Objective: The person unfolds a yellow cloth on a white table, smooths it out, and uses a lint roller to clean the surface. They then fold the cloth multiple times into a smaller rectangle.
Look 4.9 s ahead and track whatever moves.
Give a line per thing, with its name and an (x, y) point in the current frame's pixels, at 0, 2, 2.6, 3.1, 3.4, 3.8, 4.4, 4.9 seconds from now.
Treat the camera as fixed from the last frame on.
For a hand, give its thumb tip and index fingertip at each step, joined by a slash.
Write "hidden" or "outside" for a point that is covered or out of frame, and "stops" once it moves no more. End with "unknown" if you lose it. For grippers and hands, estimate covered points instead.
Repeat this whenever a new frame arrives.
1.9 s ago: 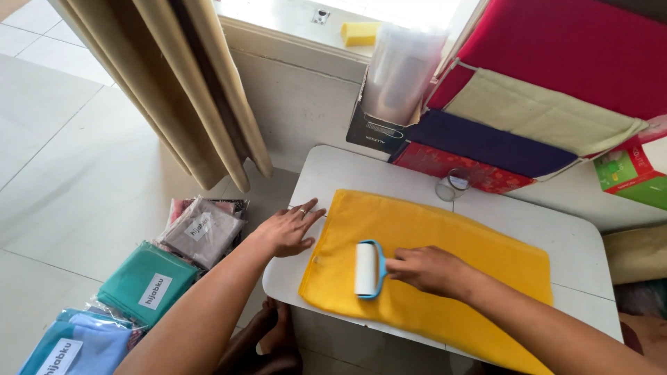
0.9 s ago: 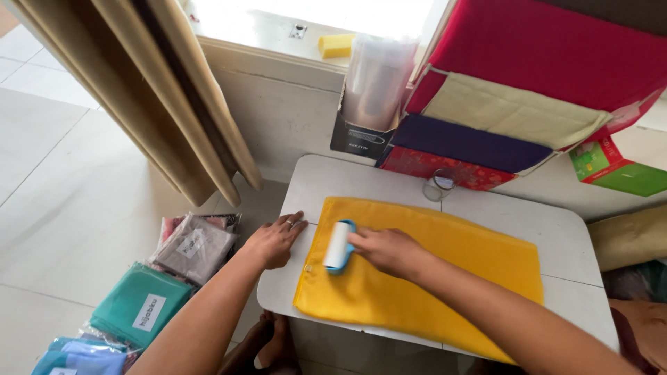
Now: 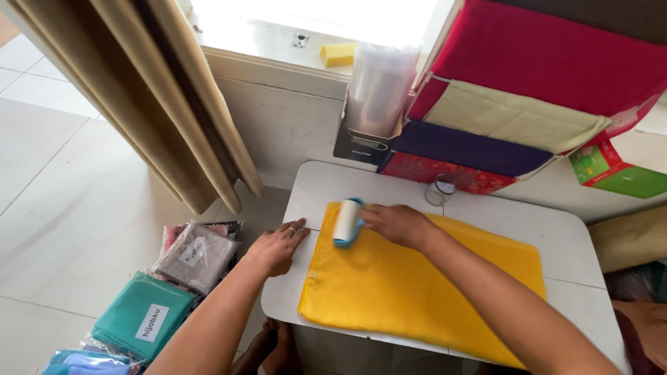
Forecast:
yellow cloth: (422, 281) (422, 281) (411, 286) (443, 252) (461, 239) (424, 306) (476, 262) (483, 220)
blue lint roller: (356, 222) outside stops
left hand: (281, 257)/(304, 230) (355, 222)/(356, 201) (335, 229)/(342, 213) (345, 202)/(348, 192) (328, 224)/(341, 222) (315, 350)/(333, 342) (335, 243)/(321, 234) (338, 190)/(348, 180)
right hand: (369, 224)/(365, 217) (641, 174)/outside (511, 264)/(511, 251) (582, 239)/(584, 231) (627, 270)/(611, 259) (554, 361)/(553, 361) (631, 283)/(645, 287) (653, 242)/(650, 226)

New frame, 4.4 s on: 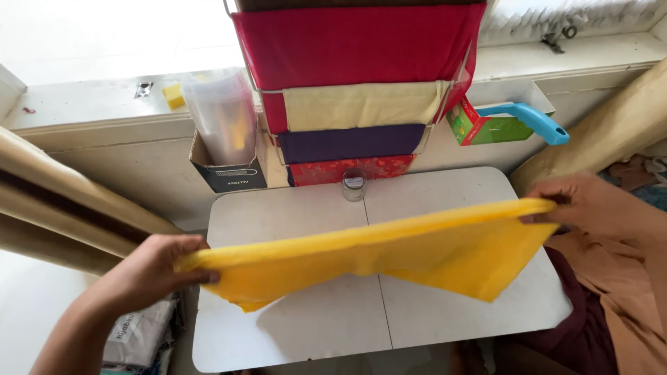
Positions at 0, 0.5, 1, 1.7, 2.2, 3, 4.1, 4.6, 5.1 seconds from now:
yellow cloth: (375, 250) (359, 210) (356, 272) (361, 277) (361, 277) (353, 274) stops
blue lint roller: (521, 116) (521, 116) (521, 116) (521, 116) (521, 116) (521, 116) (502, 86) (393, 262) (495, 267)
left hand: (218, 279)/(199, 276) (191, 230)/(194, 218) (250, 340)/(254, 345) (265, 302)/(262, 301) (266, 291)/(270, 236) (278, 324)/(277, 255) (268, 310)/(268, 261) (273, 317)/(267, 259) (266, 331)/(269, 263)
right hand: (522, 224)/(535, 224) (527, 179)/(520, 164) (482, 299)/(469, 296) (457, 252)/(462, 252) (460, 210)/(459, 207) (443, 302)/(424, 236) (523, 111)/(533, 83) (416, 264)/(404, 255) (515, 269)/(503, 257)

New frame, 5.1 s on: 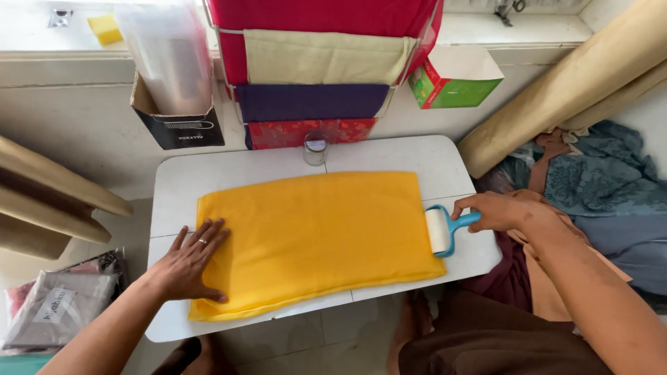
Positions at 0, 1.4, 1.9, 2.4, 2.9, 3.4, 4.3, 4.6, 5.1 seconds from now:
blue lint roller: (449, 227) (438, 245) (382, 260) (245, 287) (246, 277) (264, 247) (259, 213) (213, 213) (291, 209)
left hand: (228, 301)/(228, 233) (227, 310)/(231, 252) (221, 317)/(217, 306) (197, 293)/(191, 295) (201, 283)/(212, 255) (206, 300)/(203, 249) (201, 273)/(206, 242) (206, 271)/(198, 239) (205, 278)/(199, 237)
right hand: (466, 228)/(455, 219) (457, 248)/(442, 238) (402, 263)/(380, 249) (267, 290)/(246, 279) (267, 275)/(249, 261) (288, 251)/(271, 239) (278, 211)/(265, 201) (235, 212)/(220, 205) (310, 209)/(297, 201)

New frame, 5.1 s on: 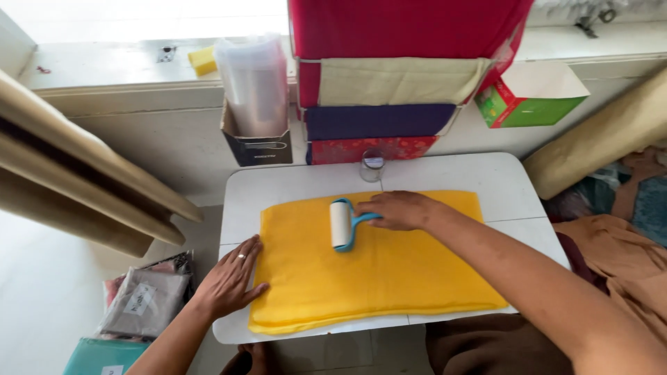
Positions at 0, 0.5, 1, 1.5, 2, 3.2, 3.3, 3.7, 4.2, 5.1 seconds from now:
blue lint roller: (350, 223) (481, 218) (470, 218) (340, 234) (319, 235) (507, 253) (505, 250) (456, 256) (472, 262) (280, 292)
left hand: (267, 285)/(263, 245) (277, 285)/(284, 244) (280, 287)/(281, 236) (274, 290)/(269, 234) (279, 287)/(276, 238) (265, 310)/(270, 259) (266, 310)/(270, 259) (268, 306)/(275, 261) (266, 311)/(274, 262) (254, 287)/(271, 257)
right hand: (369, 224)/(355, 216) (496, 221)/(487, 212) (483, 218)/(473, 208) (357, 238)/(346, 227) (340, 240)/(326, 231) (514, 253)/(508, 247) (515, 252)/(508, 244) (470, 254)/(466, 250) (484, 261)/(477, 254) (293, 299)/(286, 287)

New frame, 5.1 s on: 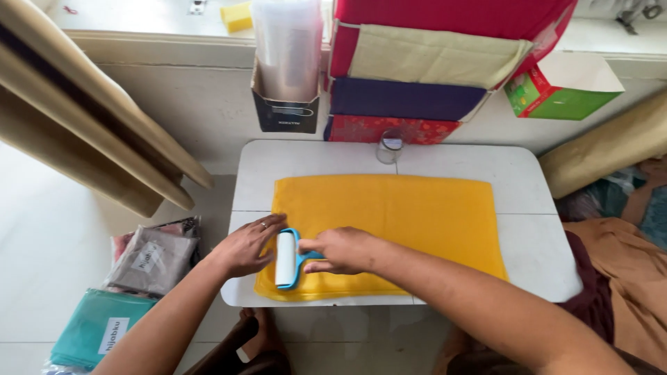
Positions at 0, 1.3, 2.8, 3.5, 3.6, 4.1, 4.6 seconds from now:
blue lint roller: (296, 257) (383, 247) (318, 191) (514, 214) (515, 201) (482, 203) (500, 281)
left hand: (268, 252)/(286, 225) (269, 247)/(280, 219) (285, 263)/(296, 238) (285, 260)/(298, 233) (287, 260)/(299, 231) (291, 256)/(299, 224) (287, 266)/(294, 234)
right hand: (308, 265)/(301, 253) (399, 251)/(388, 238) (331, 192)/(323, 182) (535, 218)/(528, 206) (534, 215)/(531, 199) (504, 216)/(503, 194) (519, 285)/(509, 273)

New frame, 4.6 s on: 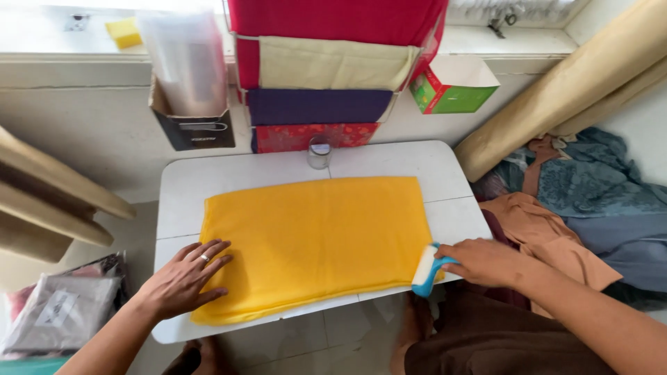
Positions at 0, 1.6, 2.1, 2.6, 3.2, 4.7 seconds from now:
yellow cloth: (318, 244) (318, 244) (318, 244) (318, 244) (324, 241) (323, 257)
blue lint roller: (432, 268) (418, 273) (484, 147) (473, 84) (476, 90) (476, 90)
left hand: (226, 291)/(230, 256) (205, 307)/(214, 271) (223, 258)/(226, 236) unknown
right hand: (445, 269)/(437, 259) (431, 278)/(417, 266) (501, 177)/(497, 144) (472, 94)/(494, 71) (415, 294)/(404, 272) (432, 281)/(421, 278)

